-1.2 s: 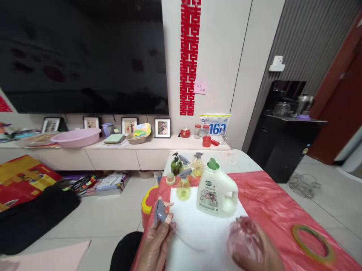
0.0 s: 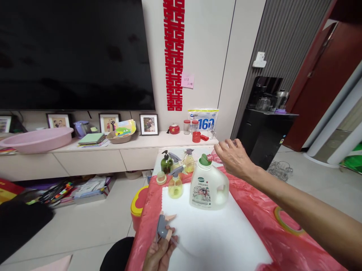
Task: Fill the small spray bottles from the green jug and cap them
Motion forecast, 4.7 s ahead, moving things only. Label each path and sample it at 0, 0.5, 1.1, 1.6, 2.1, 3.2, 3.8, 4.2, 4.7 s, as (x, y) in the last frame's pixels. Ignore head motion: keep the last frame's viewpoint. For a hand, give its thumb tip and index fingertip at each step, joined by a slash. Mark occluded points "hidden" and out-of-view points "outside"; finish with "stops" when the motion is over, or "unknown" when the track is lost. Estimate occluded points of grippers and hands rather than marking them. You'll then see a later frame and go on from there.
pink spray bottle: (221, 155) (221, 149) (224, 141) (225, 146) (229, 214) (185, 244) (186, 247) (188, 246) (189, 246)
grey and pink spray head: (163, 227) (163, 227) (163, 226) (163, 227) (156, 221) (170, 222) (178, 221) (172, 223) (181, 228)
left hand: (166, 237)/(164, 226) (167, 237)/(164, 225) (167, 237)/(165, 225) (167, 237)/(164, 224) (161, 226)/(159, 223) (179, 232)/(175, 224) (184, 233)/(182, 228) (180, 232)/(178, 225) (186, 238)/(185, 228)
right hand: (227, 154)/(219, 150) (227, 148)/(215, 144) (219, 141)/(212, 137) (213, 147)/(209, 145) (227, 227)/(219, 194) (180, 266)/(182, 223) (180, 266)/(182, 227) (180, 266)/(184, 226) (180, 263)/(184, 227)

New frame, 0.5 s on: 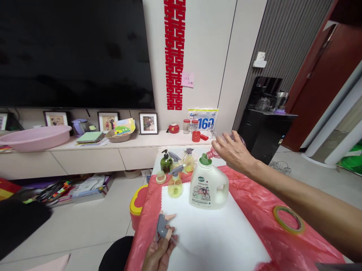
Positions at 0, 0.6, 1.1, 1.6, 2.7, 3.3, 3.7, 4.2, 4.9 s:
pink spray bottle: (222, 149) (225, 141) (226, 146) (229, 213) (185, 244) (186, 246) (188, 245) (189, 245) (190, 247)
grey and pink spray head: (163, 226) (163, 226) (162, 227) (156, 220) (170, 221) (178, 220) (172, 222) (181, 227) (182, 228)
left hand: (166, 236)/(163, 224) (167, 236)/(164, 224) (167, 237)/(164, 223) (161, 225)/(158, 222) (179, 231)/(175, 223) (184, 233)/(182, 227) (180, 231)/(178, 224) (186, 237)/(186, 228) (185, 239)/(185, 229)
right hand: (227, 148)/(215, 144) (220, 140)/(212, 137) (214, 147)/(209, 144) (227, 226)/(220, 194) (180, 266)/(182, 223) (180, 265)/(182, 226) (180, 266)/(184, 225) (180, 262)/(184, 226) (193, 238)/(187, 226)

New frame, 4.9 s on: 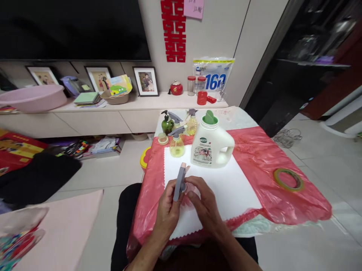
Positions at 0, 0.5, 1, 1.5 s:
grey and pink spray head: (180, 182) (186, 182) (188, 185) (189, 185)

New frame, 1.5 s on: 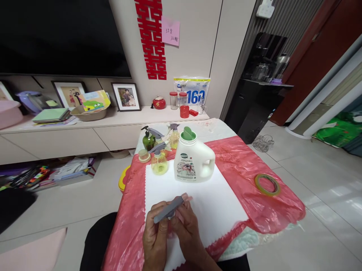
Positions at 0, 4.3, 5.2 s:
pink spray bottle: (173, 224) (166, 226) (156, 184)
grey and pink spray head: (171, 209) (175, 213) (157, 167)
left hand: (166, 216)/(165, 209) (176, 219)/(171, 208) (162, 187)/(147, 177)
right hand: (171, 217)/(165, 212) (173, 218)/(165, 211) (209, 163)/(211, 152)

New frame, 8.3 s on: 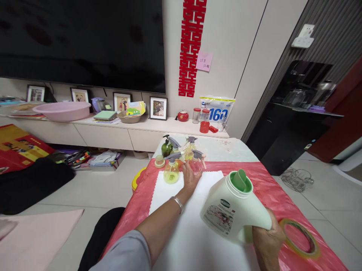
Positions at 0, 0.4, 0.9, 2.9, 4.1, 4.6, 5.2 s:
pink spray bottle: (196, 167) (197, 171) (196, 175) stops
pale green detergent jug: (234, 209) (234, 206) (234, 207) (226, 209) stops
left hand: (199, 171)/(191, 159) (202, 178)/(191, 165) (200, 187)/(187, 172) (147, 226)/(146, 262) (149, 227)/(149, 262) (150, 226)/(153, 257) (163, 239)/(167, 229)

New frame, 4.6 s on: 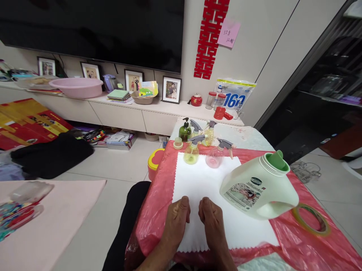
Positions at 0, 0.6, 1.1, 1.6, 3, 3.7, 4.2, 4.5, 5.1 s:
pink spray bottle: (214, 157) (214, 157) (208, 172) (193, 193) (190, 190) (199, 201) (195, 212) (195, 209) (196, 206)
grey and pink spray head: (225, 144) (223, 143) (219, 154) (199, 180) (195, 172) (193, 166) (184, 176) (180, 175) (181, 174)
left hand: (186, 195)/(187, 219) (190, 207)/(192, 200) (190, 208)/(190, 198) (203, 200)/(188, 178) (199, 201)/(190, 178) (190, 187)/(193, 178) (190, 191)/(188, 180) (190, 188)/(181, 175) (186, 187)/(188, 177)
right hand: (205, 196)/(204, 218) (227, 147)/(226, 139) (223, 153)/(220, 147) (204, 185)/(201, 174) (189, 180)/(189, 169) (193, 220)/(203, 184) (194, 235)/(197, 191) (192, 229)/(199, 189) (193, 225)/(203, 189)

